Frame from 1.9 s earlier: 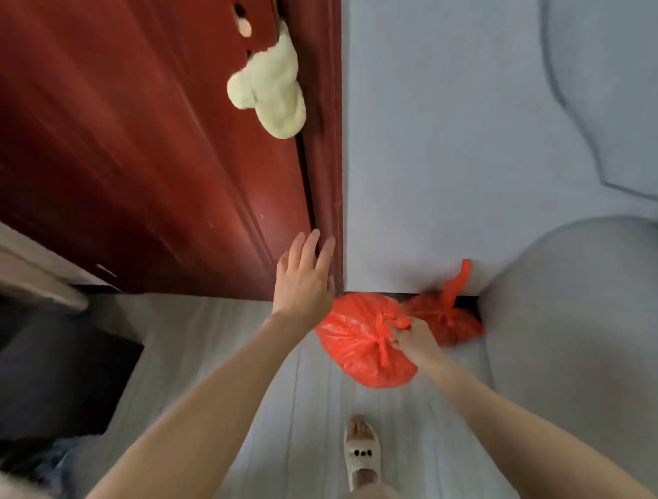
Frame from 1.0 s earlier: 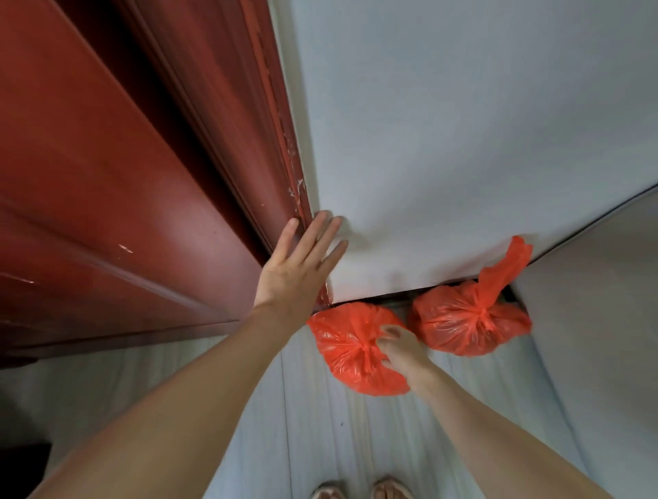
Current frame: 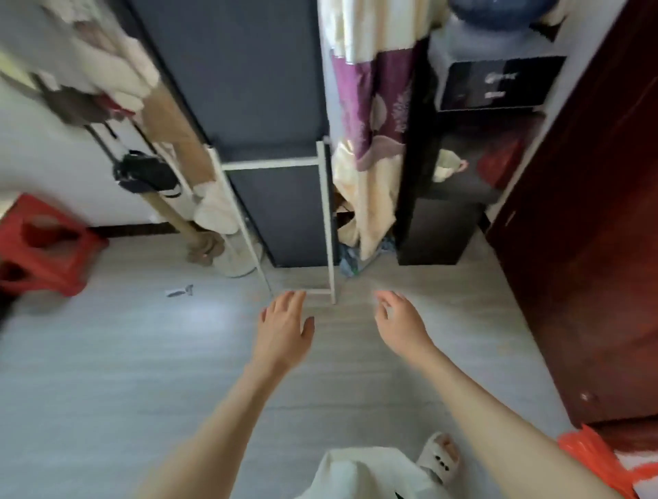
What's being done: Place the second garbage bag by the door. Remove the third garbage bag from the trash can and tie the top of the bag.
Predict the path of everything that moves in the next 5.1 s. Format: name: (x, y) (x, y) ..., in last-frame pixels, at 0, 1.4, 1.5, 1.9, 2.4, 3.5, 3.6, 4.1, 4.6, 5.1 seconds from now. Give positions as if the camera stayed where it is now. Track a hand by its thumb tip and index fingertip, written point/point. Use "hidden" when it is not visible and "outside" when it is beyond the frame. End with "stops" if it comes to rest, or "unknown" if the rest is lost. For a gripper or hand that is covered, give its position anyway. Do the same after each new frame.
right hand: (378, 303)/(373, 292) outside unknown

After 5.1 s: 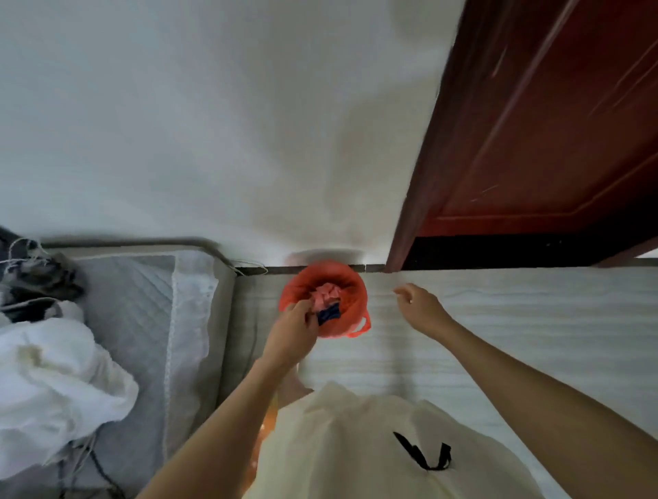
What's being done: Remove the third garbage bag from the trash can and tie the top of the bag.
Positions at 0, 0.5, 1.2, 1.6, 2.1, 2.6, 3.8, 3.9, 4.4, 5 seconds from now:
red plastic garbage bag: (326, 298) (326, 298) (327, 305) (327, 305) (328, 311) (347, 298) (344, 307) (356, 321) (384, 396) (371, 431)
left hand: (313, 315)/(316, 314) (299, 264)/(302, 269) (341, 267)/(340, 256) (337, 272)/(336, 271) (305, 280)/(308, 275) (327, 265)/(320, 269) (349, 269)/(352, 260) (367, 284)/(371, 277) (409, 348)/(423, 348) (421, 387)/(421, 391)
right hand: (401, 295)/(394, 289) (355, 299)/(357, 296) (359, 277)/(364, 272) (356, 289)/(357, 288) (361, 309)/(367, 313) (381, 301)/(391, 304) (402, 313)/(395, 311) (416, 334)/(412, 331) (437, 439)/(437, 436) (438, 490)/(446, 475)

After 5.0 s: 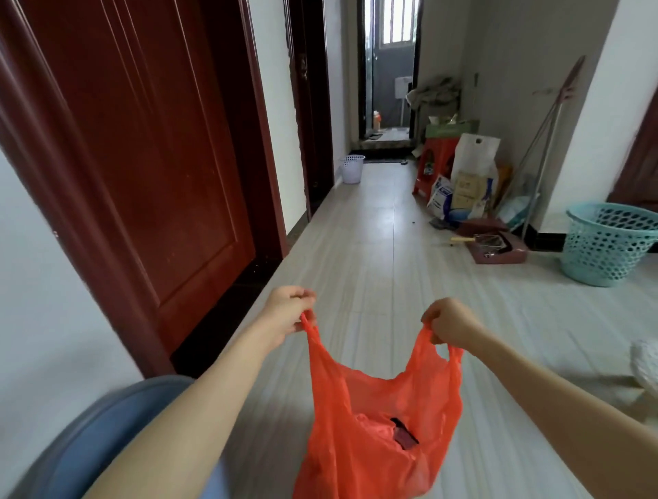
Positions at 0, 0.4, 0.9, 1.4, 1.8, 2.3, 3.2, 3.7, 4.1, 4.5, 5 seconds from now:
red plastic garbage bag: (378, 432) (372, 422) (371, 419) (376, 421) (378, 416) (379, 423) (374, 428) (378, 429) (376, 424) (375, 432) (375, 434)
left hand: (313, 302)/(317, 298) (326, 302)/(314, 292) (351, 387)/(319, 333) (313, 358)/(324, 366) (342, 379)/(344, 367) (322, 365)/(334, 369) (338, 370)/(353, 380) (361, 393)/(364, 380) (355, 383)/(357, 379) (358, 380)/(368, 375) (363, 386)/(363, 384)
right hand: (441, 328)/(423, 322) (428, 307)/(430, 291) (396, 382)/(411, 327) (435, 368)/(421, 366) (421, 360)/(418, 364) (421, 386)/(414, 395) (403, 392)/(405, 394) (405, 392)/(403, 386) (411, 381)/(409, 379) (401, 391)/(402, 390) (388, 385)/(383, 381)

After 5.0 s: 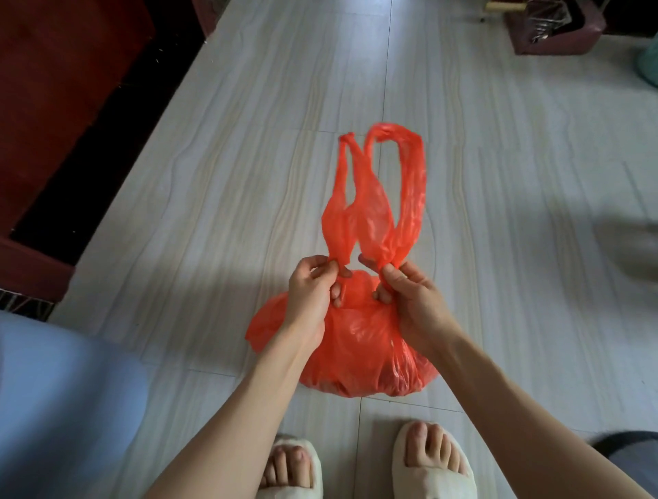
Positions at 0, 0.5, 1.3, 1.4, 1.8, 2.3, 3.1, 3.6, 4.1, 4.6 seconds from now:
red plastic garbage bag: (352, 342) (348, 337) (349, 337) (351, 338) (347, 336) (347, 337) (349, 322) (347, 321) (344, 330) (344, 337)
left hand: (335, 262)/(335, 261) (358, 291)/(359, 274) (350, 298)/(348, 269) (369, 305)/(361, 266) (324, 257)/(336, 277) (337, 287)/(348, 279) (263, 276)/(266, 282) (328, 265)/(331, 266) (378, 304)/(359, 265) (351, 287)/(365, 288)
right hand: (379, 265)/(372, 262) (372, 264)/(385, 250) (379, 283)/(373, 290) (380, 281)/(372, 289) (370, 284)/(349, 280) (381, 285)/(365, 273) (425, 306)/(409, 289) (405, 305)/(394, 277) (414, 289)/(395, 281) (403, 289)/(391, 285)

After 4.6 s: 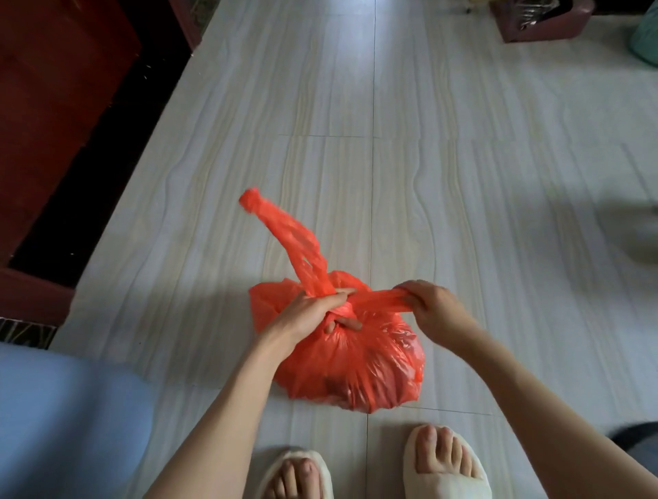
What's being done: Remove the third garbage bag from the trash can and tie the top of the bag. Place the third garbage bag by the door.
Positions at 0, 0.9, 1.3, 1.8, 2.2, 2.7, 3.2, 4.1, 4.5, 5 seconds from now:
red plastic garbage bag: (344, 345) (340, 334) (332, 330) (315, 308) (333, 332) (309, 326) (331, 351) (358, 326) hidden hidden
left hand: (348, 294)/(362, 293) (332, 312)/(339, 281) (337, 311)/(324, 297) (323, 315)/(331, 293) (344, 312)/(334, 283) (362, 321)/(343, 297) (354, 325)/(340, 316) (327, 311)/(315, 300) unknown
right hand: (402, 292)/(390, 289) (369, 308)/(364, 254) (382, 270)/(367, 290) (387, 265)/(371, 286) (394, 259)/(379, 285) (388, 273)/(381, 282) (414, 297)/(418, 286) (431, 275)/(415, 280) unknown

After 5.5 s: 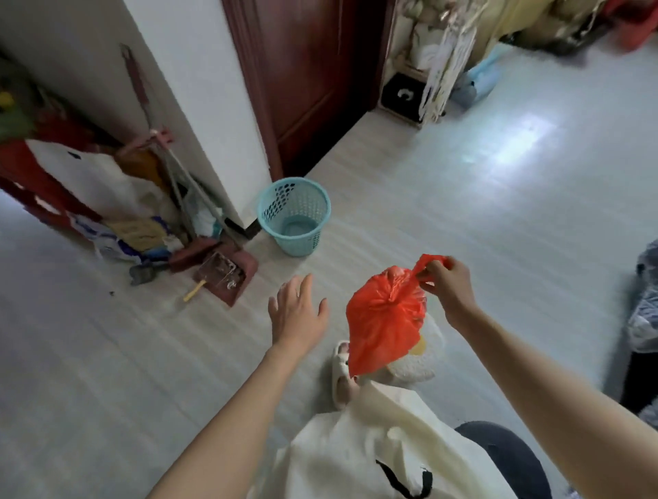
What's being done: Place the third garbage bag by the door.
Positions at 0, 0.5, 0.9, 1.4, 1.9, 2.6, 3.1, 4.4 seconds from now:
red plastic garbage bag: (386, 319) (450, 179) (513, 110) (631, 57) outside outside outside outside
left hand: (324, 300)/(308, 274) (409, 134)/(402, 127) (479, 72)/(476, 70) (612, 35)/(613, 33) outside outside outside outside
right hand: (428, 271)/(417, 268) (491, 152)/(489, 160) (568, 87)/(562, 96) outside outside outside outside outside

